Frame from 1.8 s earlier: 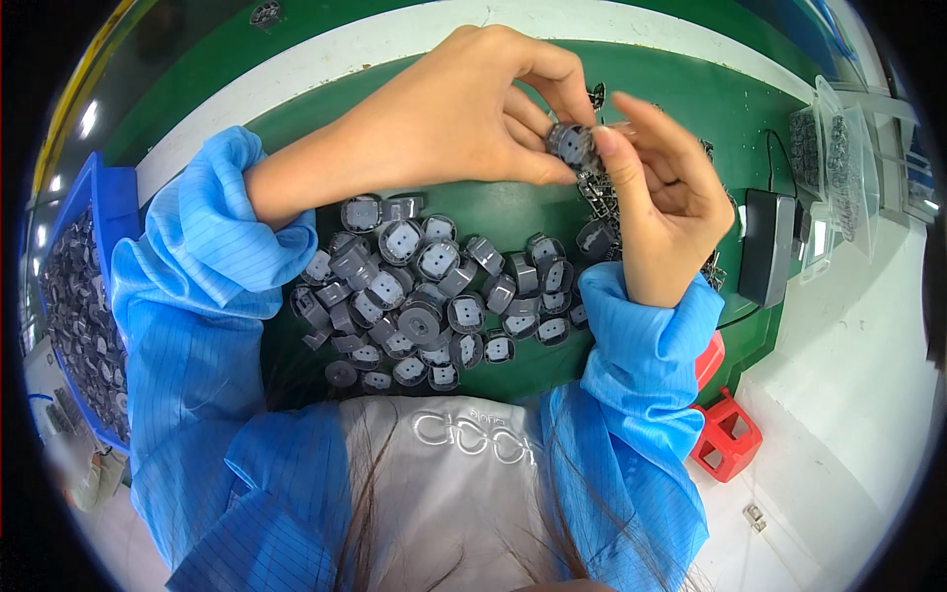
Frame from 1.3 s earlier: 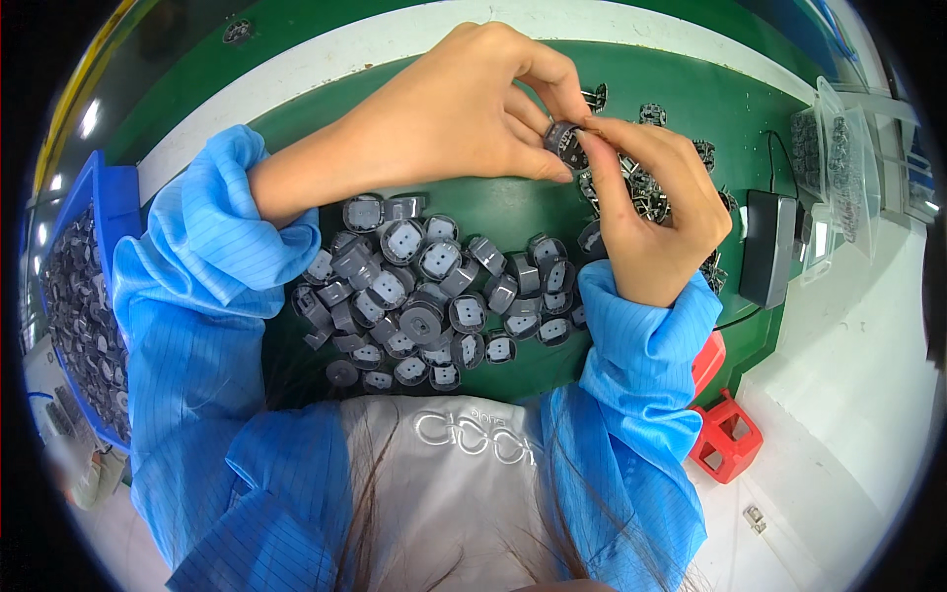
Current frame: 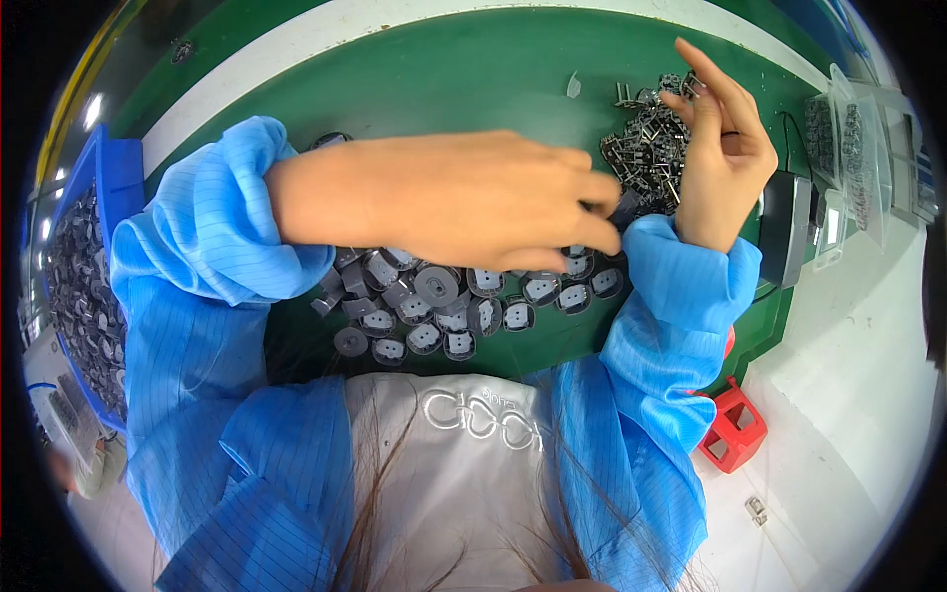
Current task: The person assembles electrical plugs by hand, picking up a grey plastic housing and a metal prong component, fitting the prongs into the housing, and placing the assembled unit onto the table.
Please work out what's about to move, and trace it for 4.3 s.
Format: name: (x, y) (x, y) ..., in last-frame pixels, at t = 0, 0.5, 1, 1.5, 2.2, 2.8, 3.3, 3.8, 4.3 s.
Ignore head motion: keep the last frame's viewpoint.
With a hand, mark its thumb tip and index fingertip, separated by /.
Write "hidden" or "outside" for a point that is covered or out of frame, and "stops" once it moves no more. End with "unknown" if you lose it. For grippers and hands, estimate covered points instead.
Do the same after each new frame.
grey plastic plug housing: hidden (573, 104) (600, 164) (604, 106) (594, 98) (598, 83) hidden hidden hidden
metal prong insert: (690, 86) (626, 96) (651, 107) (635, 91) (608, 101) (613, 100) hidden hidden hidden
grey plastic plug housing: hidden hidden hidden hidden hidden (535, 125) (535, 125) (531, 116) (584, 90)
metal prong insert: hidden hidden hidden hidden hidden hidden hidden (649, 96) (634, 67)
left hand: (569, 259)/(592, 235) (579, 133)/(588, 91) (588, 182)/(622, 128) (601, 151)/(610, 94) (598, 129)/(608, 87) (591, 114)/(606, 70) outside (508, 138)/(548, 108) (564, 116)/(605, 78)
right hand: (696, 81)/(684, 46) (660, 85)/(650, 58) (592, 154)/(576, 131) (641, 86)/(654, 62) (621, 96)/(635, 82) (597, 104)/(609, 42) (628, 91)/(654, 84) (636, 97)/(658, 81) (625, 90)/(637, 72)

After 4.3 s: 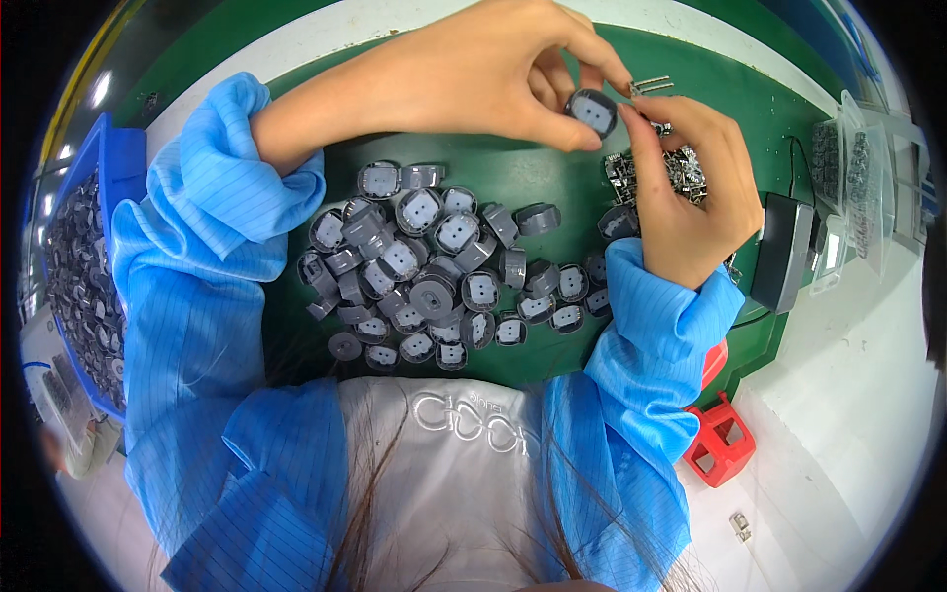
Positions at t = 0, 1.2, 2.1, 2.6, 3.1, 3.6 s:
grey plastic plug housing: (592, 112) (543, 58) (607, 118) (613, 103) outside hidden
metal prong insert: (644, 89) (529, 181) (622, 116) (608, 117) outside hidden
left hand: (570, 134)/(614, 98) (551, 83)/(574, 50) (598, 157)/(615, 117) (595, 133)/(605, 102) outside (349, 365)/(223, 223)
right hand: (632, 111)/(646, 95) (526, 197)/(521, 171) (623, 113)/(645, 102) (600, 110)/(591, 70) (740, 157)/(756, 129) (707, 107)/(703, 95)

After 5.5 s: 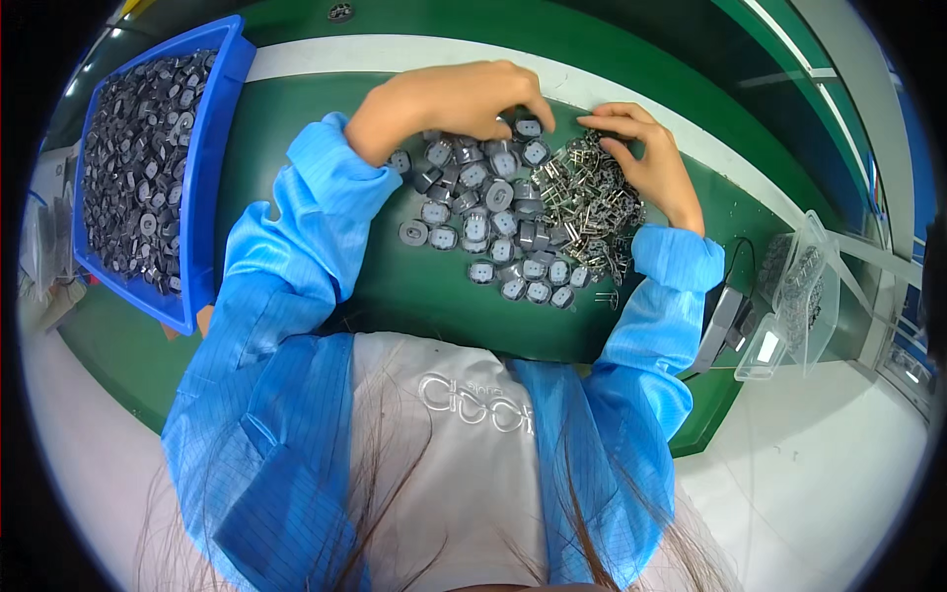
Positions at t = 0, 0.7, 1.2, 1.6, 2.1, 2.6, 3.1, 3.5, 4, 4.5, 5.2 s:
grey plastic plug housing: (527, 127) (595, 95) (592, 73) (615, 112) (606, 91) (498, 24) (282, 16) stops
metal prong insert: (590, 138) (613, 120) (634, 113) (625, 120) (613, 103) hidden hidden hidden hidden hidden hidden
grey plastic plug housing: hidden hidden hidden hidden (525, 132) (525, 132) (532, 131) (544, 106) (600, 101) (595, 119) (604, 118)
metal prong insert: hidden hidden hidden hidden hidden (564, 142) (588, 137) (590, 136) (623, 107) (608, 128) (614, 126)
left hand: (515, 128)/(556, 119) (585, 126)/(609, 101) (586, 111)/(601, 83) (595, 136)/(605, 101) (592, 115)/(602, 82) (498, 6)/outside (522, 148)/(544, 122) (529, 120)/(557, 103) (582, 130)/(608, 100) (580, 140)/(599, 116) (587, 142)/(608, 115)
right hand: (605, 143)/(589, 117) (615, 119)/(624, 105) (638, 104)/(656, 94) (629, 113)/(644, 99) (615, 106)/(629, 64) (570, 139)/(578, 118) (596, 130)/(597, 115) (597, 130)/(601, 121) (624, 106)/(632, 88) (617, 117)/(629, 93) (622, 120)/(633, 102)

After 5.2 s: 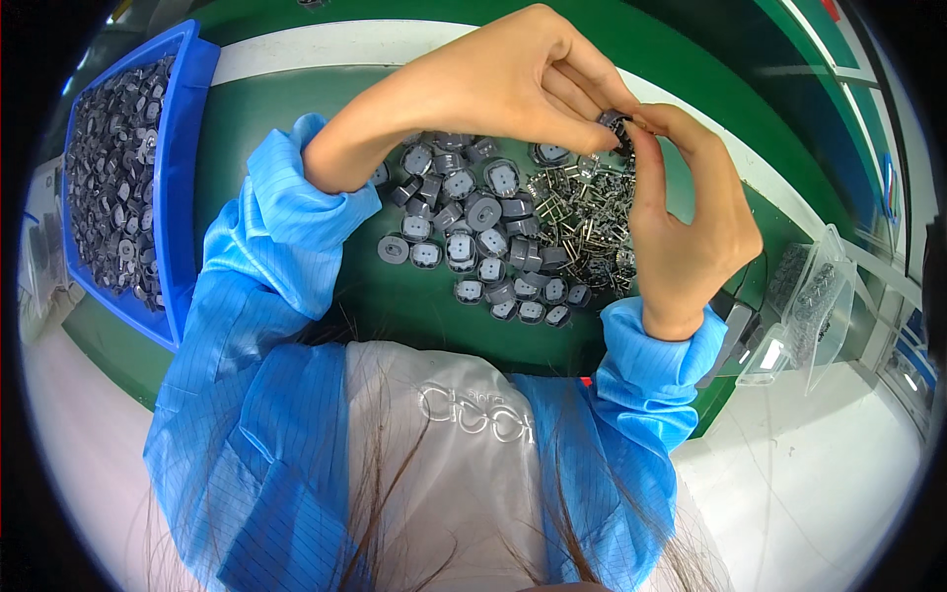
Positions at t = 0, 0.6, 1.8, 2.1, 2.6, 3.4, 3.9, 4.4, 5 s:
grey plastic plug housing: (613, 127) (616, 93) hidden hidden hidden hidden outside stops
metal prong insert: (624, 133) (625, 106) hidden hidden hidden hidden hidden hidden hidden
grey plastic plug housing: (550, 151) (550, 151) (550, 151) (550, 151) (576, 118) (622, 113) (619, 113) (621, 107) (633, 89)
metal prong insert: hidden hidden (609, 123) (612, 120) (613, 118) (638, 119) (631, 115) (627, 113) (639, 107)
left hand: (590, 152)/(617, 115) (598, 114)/(628, 80) (485, 3)/outside (539, 71)/(580, 18) (566, 144)/(592, 111) (614, 141)/(630, 94) (608, 137)/(616, 94) (614, 121)/(622, 95) (622, 109)/(645, 85)
right hand: (635, 126)/(650, 108) (628, 107)/(625, 79) (647, 124)/(657, 109) (604, 124)/(619, 110) (620, 118)/(617, 113) (650, 106)/(662, 95) (645, 106)/(655, 101) (646, 111)/(650, 98) (636, 102)/(646, 64)

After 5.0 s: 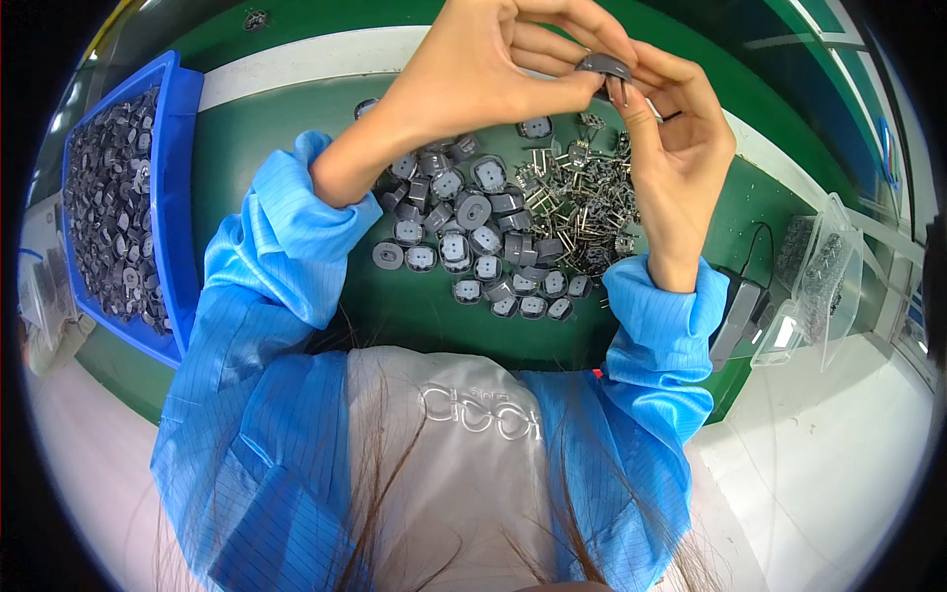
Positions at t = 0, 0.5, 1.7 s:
grey plastic plug housing: (536, 126) (536, 126) (593, 87)
metal prong insert: (589, 124) (589, 116) (612, 90)
left hand: (597, 89)/(618, 62) outside (579, 119)/(613, 67)
right hand: (612, 81)/(618, 41) (588, 124)/(582, 98) (620, 84)/(626, 70)

